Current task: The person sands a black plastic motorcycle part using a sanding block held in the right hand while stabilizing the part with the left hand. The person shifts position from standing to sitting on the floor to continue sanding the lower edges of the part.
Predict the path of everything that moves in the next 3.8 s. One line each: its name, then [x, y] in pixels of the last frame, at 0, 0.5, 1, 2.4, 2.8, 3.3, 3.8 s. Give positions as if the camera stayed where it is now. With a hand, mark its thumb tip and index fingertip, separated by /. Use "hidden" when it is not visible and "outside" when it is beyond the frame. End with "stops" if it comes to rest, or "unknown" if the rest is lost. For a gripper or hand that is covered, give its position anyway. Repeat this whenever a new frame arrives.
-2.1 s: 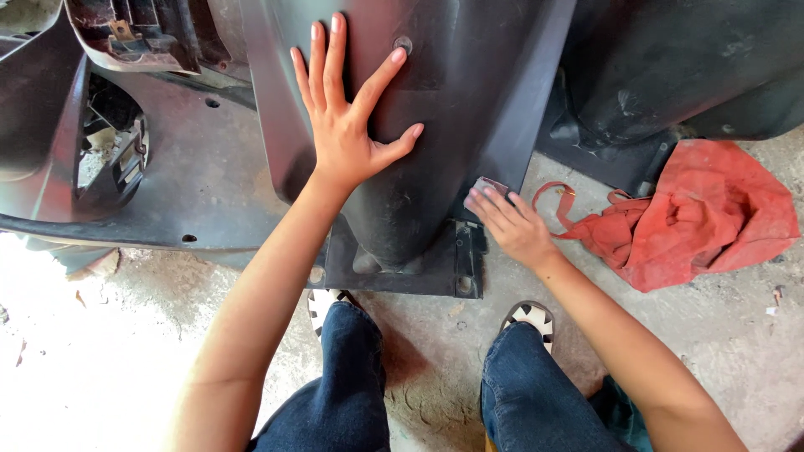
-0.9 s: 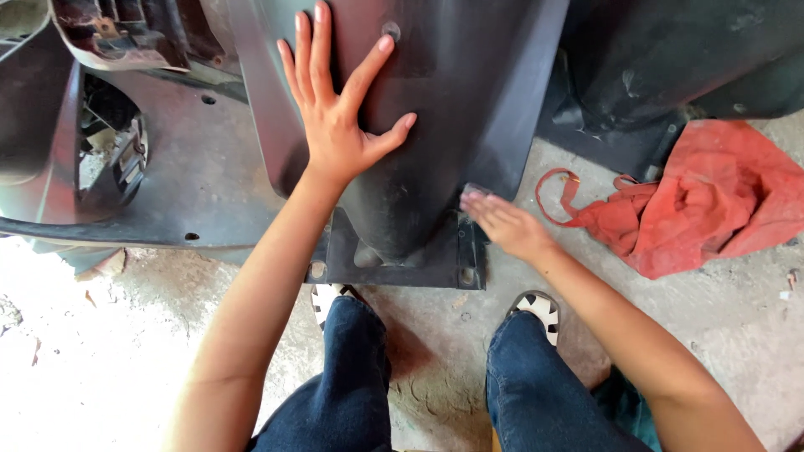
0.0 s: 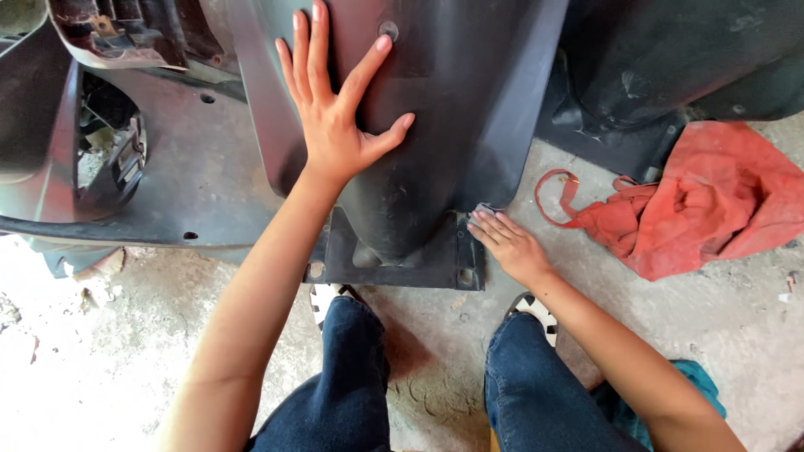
small grey sanding block: [482, 215] [467, 231] [450, 228] [446, 255] [430, 262] [438, 244] [440, 244]
right hand: [494, 240]/[472, 220] [470, 255]/[455, 239] [439, 248]/[453, 220] [445, 278]/[442, 249] [434, 279]/[428, 255] [442, 258]/[436, 244] [445, 262]/[437, 240]

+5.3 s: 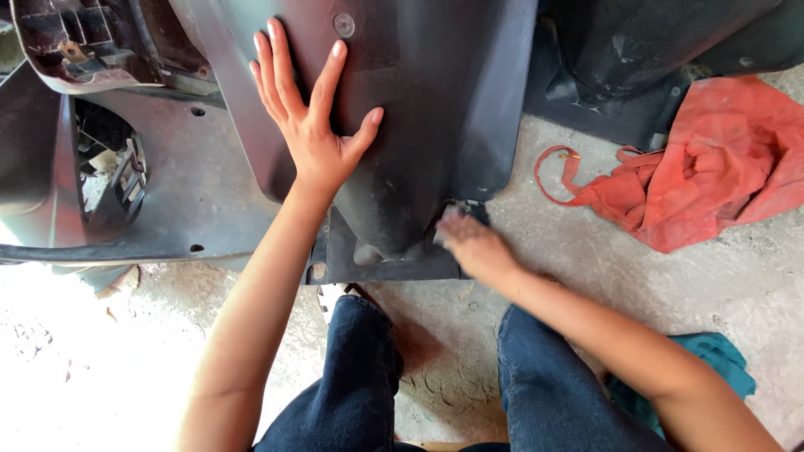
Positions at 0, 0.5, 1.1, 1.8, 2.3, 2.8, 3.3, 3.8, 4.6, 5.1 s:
small grey sanding block: [448, 223] [450, 239] [460, 242] [463, 225] [454, 241] [477, 228] [466, 229] [473, 229] [468, 218] [461, 235]
right hand: [450, 250]/[439, 228] [459, 262]/[442, 241] [472, 262]/[458, 240] [468, 247]/[459, 227] [474, 247]/[464, 244] [488, 234]/[484, 221] [473, 238]/[463, 224] [472, 246]/[458, 225] [458, 240]/[456, 218] [464, 253]/[450, 231]

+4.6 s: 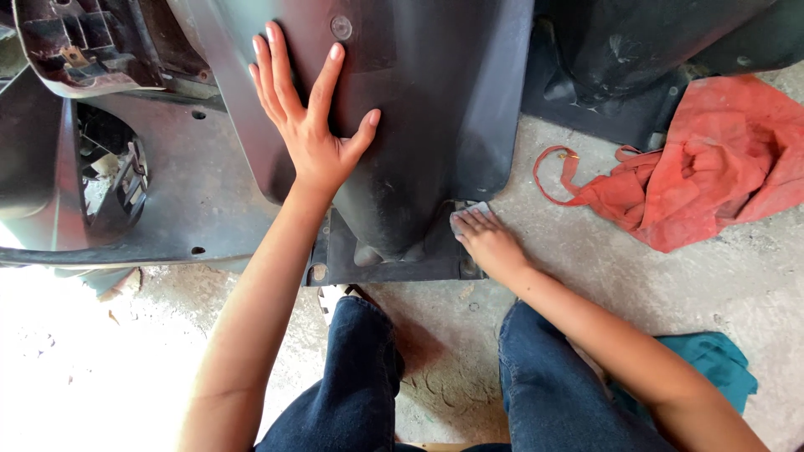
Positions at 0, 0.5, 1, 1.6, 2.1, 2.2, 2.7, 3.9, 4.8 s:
small grey sanding block: [469, 218] [462, 236] [456, 235] [456, 215] [446, 231] [460, 211] [467, 217] [445, 219] [453, 210]
left hand: [381, 105]/[337, 49] [382, 106]/[336, 49] [380, 106]/[335, 49] [380, 108]/[336, 50] [394, 166]/[340, 71] [392, 188]/[349, 86] [392, 201]/[342, 101] stops
right hand: [459, 241]/[456, 218] [465, 254]/[451, 232] [467, 249]/[448, 228] [459, 235]/[442, 217] [460, 245]/[437, 229] [472, 230]/[451, 216] [477, 235]/[454, 220] [460, 235]/[439, 220] [457, 232]/[442, 215]

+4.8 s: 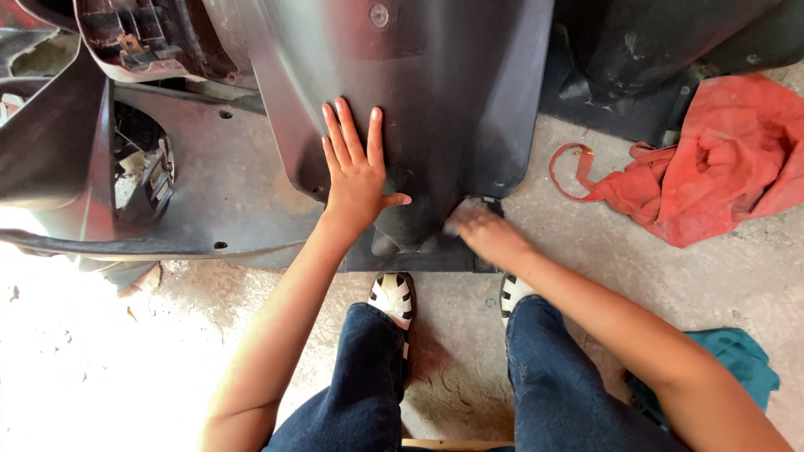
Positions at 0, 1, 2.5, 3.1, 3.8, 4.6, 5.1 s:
small grey sanding block: [465, 215] [458, 244] [477, 258] [483, 260] [473, 261] [444, 254] [467, 223]
right hand: [468, 236]/[453, 220] [468, 261]/[449, 240] [498, 272]/[471, 254] [500, 281]/[479, 259] [490, 279]/[470, 256] [457, 271]/[434, 253] [468, 250]/[454, 230]

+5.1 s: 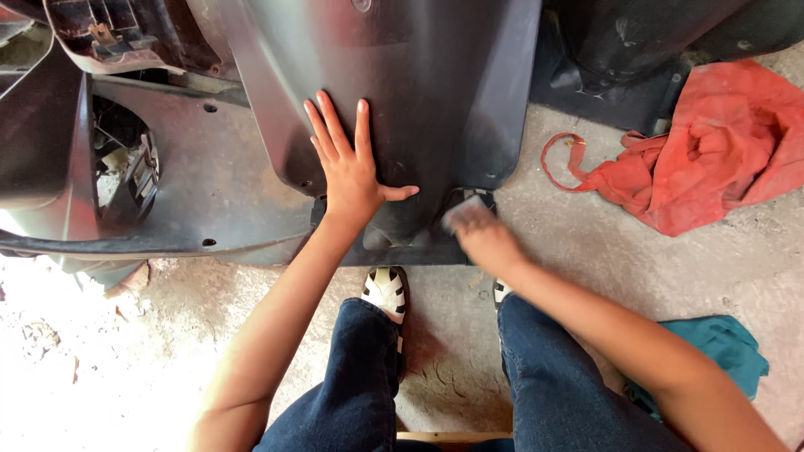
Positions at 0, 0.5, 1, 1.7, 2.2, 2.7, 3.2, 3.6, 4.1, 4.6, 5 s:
small grey sanding block: [464, 213] [454, 216] [445, 228] [465, 225] [488, 215] [469, 259] [482, 242] [471, 257] [466, 227] [448, 220] [430, 238]
right hand: [465, 241]/[450, 221] [459, 234]/[444, 215] [458, 243]/[437, 226] [476, 238]/[464, 219] [495, 235]/[485, 217] [484, 280]/[464, 257] [494, 268]/[475, 242] [486, 281]/[463, 258] [474, 250]/[454, 232] [460, 241]/[441, 219] [443, 260]/[424, 237]

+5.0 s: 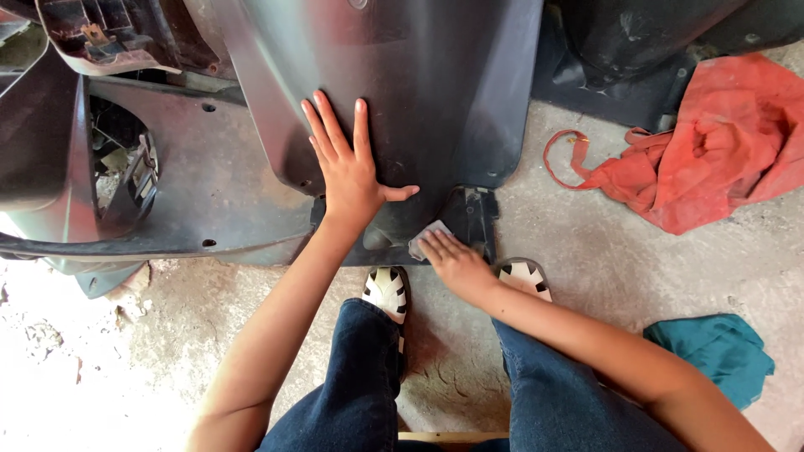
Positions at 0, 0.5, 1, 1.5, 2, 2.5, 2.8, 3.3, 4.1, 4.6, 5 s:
small grey sanding block: [430, 239] [441, 227] [453, 222] [459, 205] [446, 225] [483, 204] [480, 222] [456, 251] [469, 257] [492, 222] [491, 228]
right hand: [442, 260]/[423, 237] [460, 237]/[442, 226] [464, 235]/[448, 217] [463, 223]/[449, 208] [457, 238]/[442, 224] [486, 223]/[479, 209] [482, 242]/[471, 224] [468, 269]/[454, 252] [482, 274]/[463, 253] [499, 249]/[486, 231] [498, 251]/[483, 229]

